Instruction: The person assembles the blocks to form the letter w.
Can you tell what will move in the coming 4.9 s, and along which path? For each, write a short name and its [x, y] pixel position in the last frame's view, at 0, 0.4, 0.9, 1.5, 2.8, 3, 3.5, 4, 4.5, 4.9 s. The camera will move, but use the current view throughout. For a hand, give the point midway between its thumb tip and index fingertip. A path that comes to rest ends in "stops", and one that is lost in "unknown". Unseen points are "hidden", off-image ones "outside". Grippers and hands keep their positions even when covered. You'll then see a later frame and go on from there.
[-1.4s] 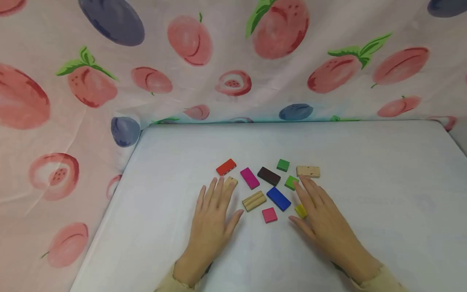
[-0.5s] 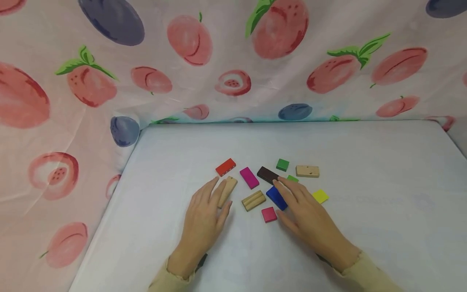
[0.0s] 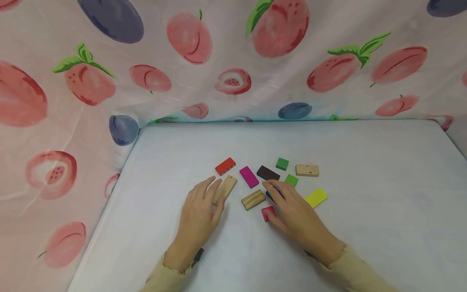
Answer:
left hand: [224, 190] [221, 186] [219, 182] [218, 179] [217, 167] [219, 166] [222, 165] [226, 163] stops
right hand: [266, 198] [258, 198] [248, 196] [236, 196] [225, 191] stops

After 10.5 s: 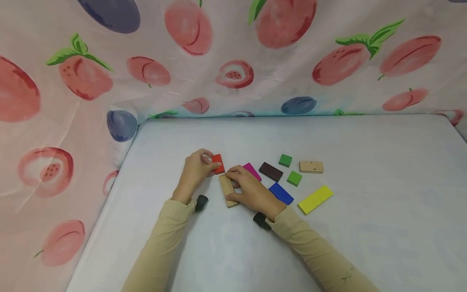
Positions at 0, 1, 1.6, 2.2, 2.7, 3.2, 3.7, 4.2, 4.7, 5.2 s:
left hand: [219, 160] [219, 161] [220, 162] [222, 163] [223, 163] [223, 163] [222, 163] [221, 162] [223, 165] [228, 171]
right hand: [226, 187] [226, 187] [226, 187] [226, 187] [226, 187] [226, 187] [226, 188] [226, 186] [231, 186] [240, 191]

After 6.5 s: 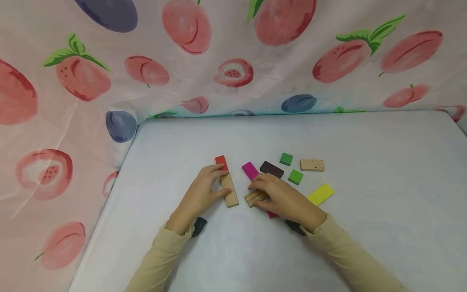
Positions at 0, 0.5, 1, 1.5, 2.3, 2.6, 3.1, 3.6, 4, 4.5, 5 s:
pink square block: [272, 214] [272, 214] [272, 214] [273, 211] [273, 211] [269, 211] [263, 214] [257, 215] [251, 215] [245, 213] [243, 212]
right hand: [254, 199] [261, 203] [266, 207] [271, 212] [273, 214] [269, 214] [263, 216] [256, 217] [250, 216] [244, 215] [241, 215]

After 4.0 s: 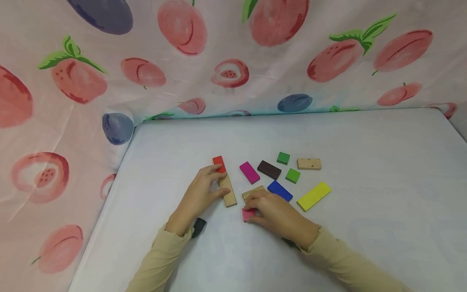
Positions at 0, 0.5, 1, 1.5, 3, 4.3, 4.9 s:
pink square block: [249, 214] [243, 213] [241, 211] stops
right hand: [248, 216] [242, 215] [239, 214] [238, 213] [241, 208] [252, 196] [252, 195]

